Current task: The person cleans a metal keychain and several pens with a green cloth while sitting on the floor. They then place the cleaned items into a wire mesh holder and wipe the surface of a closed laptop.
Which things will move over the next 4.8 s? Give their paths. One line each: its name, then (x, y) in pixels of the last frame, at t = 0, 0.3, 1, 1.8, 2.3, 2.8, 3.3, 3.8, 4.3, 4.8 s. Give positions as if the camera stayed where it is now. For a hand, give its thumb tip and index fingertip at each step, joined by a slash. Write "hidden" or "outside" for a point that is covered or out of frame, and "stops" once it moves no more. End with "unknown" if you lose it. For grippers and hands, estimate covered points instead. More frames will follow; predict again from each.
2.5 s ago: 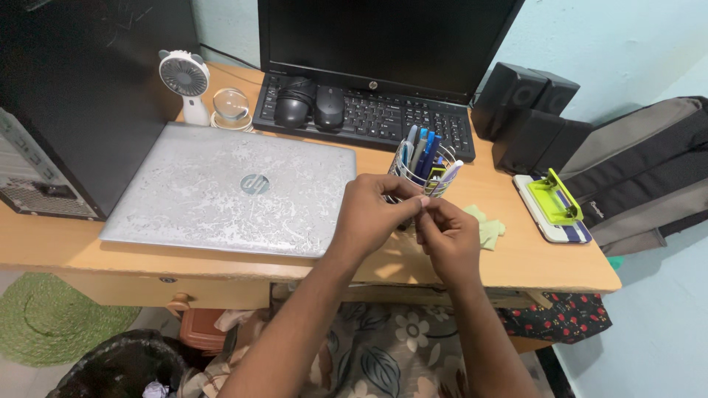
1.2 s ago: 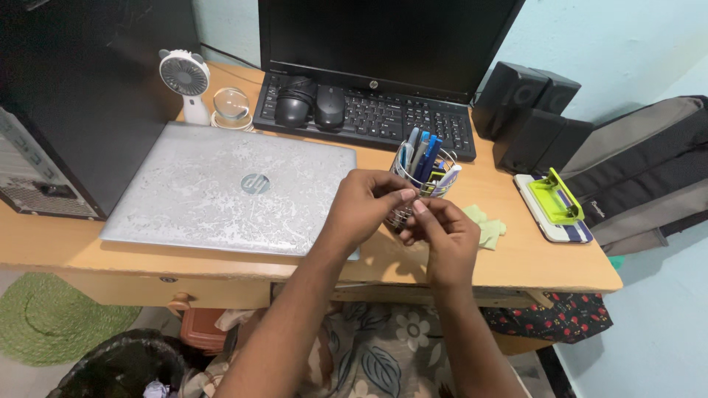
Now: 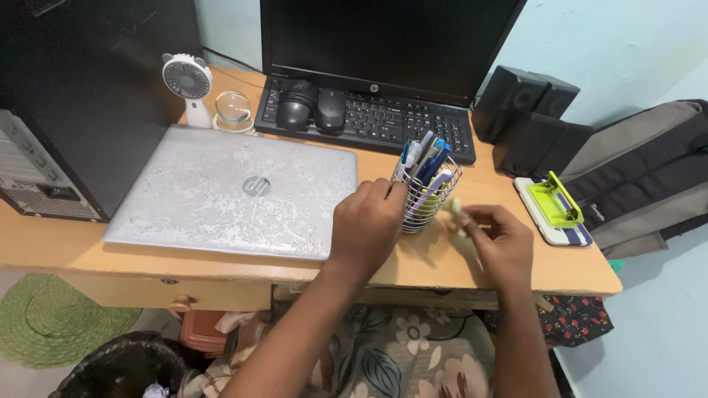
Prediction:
wire mesh holder with pens: (421, 196) (420, 195) (418, 192) (417, 185) (427, 191) (464, 183) (522, 169) stops
small green cloth: (457, 218) (454, 180) (451, 183) (448, 203) (454, 227) (474, 230) (512, 228) (498, 227) (361, 187) (344, 179)
left hand: (395, 198)/(397, 196) (393, 200)/(395, 201) (376, 212)/(379, 198) (423, 218)/(377, 148) (419, 215)/(376, 144) (441, 198)/(426, 167) (499, 206)/(481, 158) (466, 210)/(469, 165) (325, 186)/(313, 157) (307, 194)/(304, 167)
right hand: (464, 220)/(467, 212) (451, 200)/(460, 178) (449, 193)/(457, 182) (457, 195)/(465, 185) (449, 215)/(455, 204) (466, 211)/(472, 202) (505, 208)/(508, 200) (492, 205)/(500, 199) (372, 191)/(352, 168) (354, 194)/(342, 183)

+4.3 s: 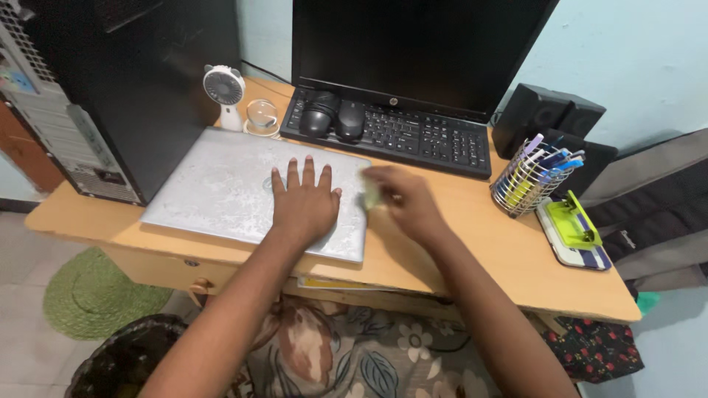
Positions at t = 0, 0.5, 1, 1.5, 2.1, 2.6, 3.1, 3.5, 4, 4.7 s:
small green cloth: (370, 193) (355, 186) (393, 181) (360, 170) (356, 168) (349, 234) (358, 172) (408, 147) (407, 183) (407, 183)
left hand: (336, 192)/(327, 164) (318, 199)/(317, 173) (322, 197)/(323, 173) (323, 198)/(323, 174) (322, 198)/(322, 174) (321, 199)/(321, 174) (324, 197)/(323, 176) (322, 197)/(320, 175) (365, 175)/(343, 117) (360, 183)/(343, 133)
right hand: (381, 199)/(362, 176) (364, 201)/(353, 190) (391, 182)/(387, 174) (366, 174)/(359, 166) (362, 175)/(354, 165) (363, 243)/(354, 236) (365, 180)/(358, 173) (417, 154)/(410, 149) (402, 182)/(426, 143) (393, 193)/(425, 148)

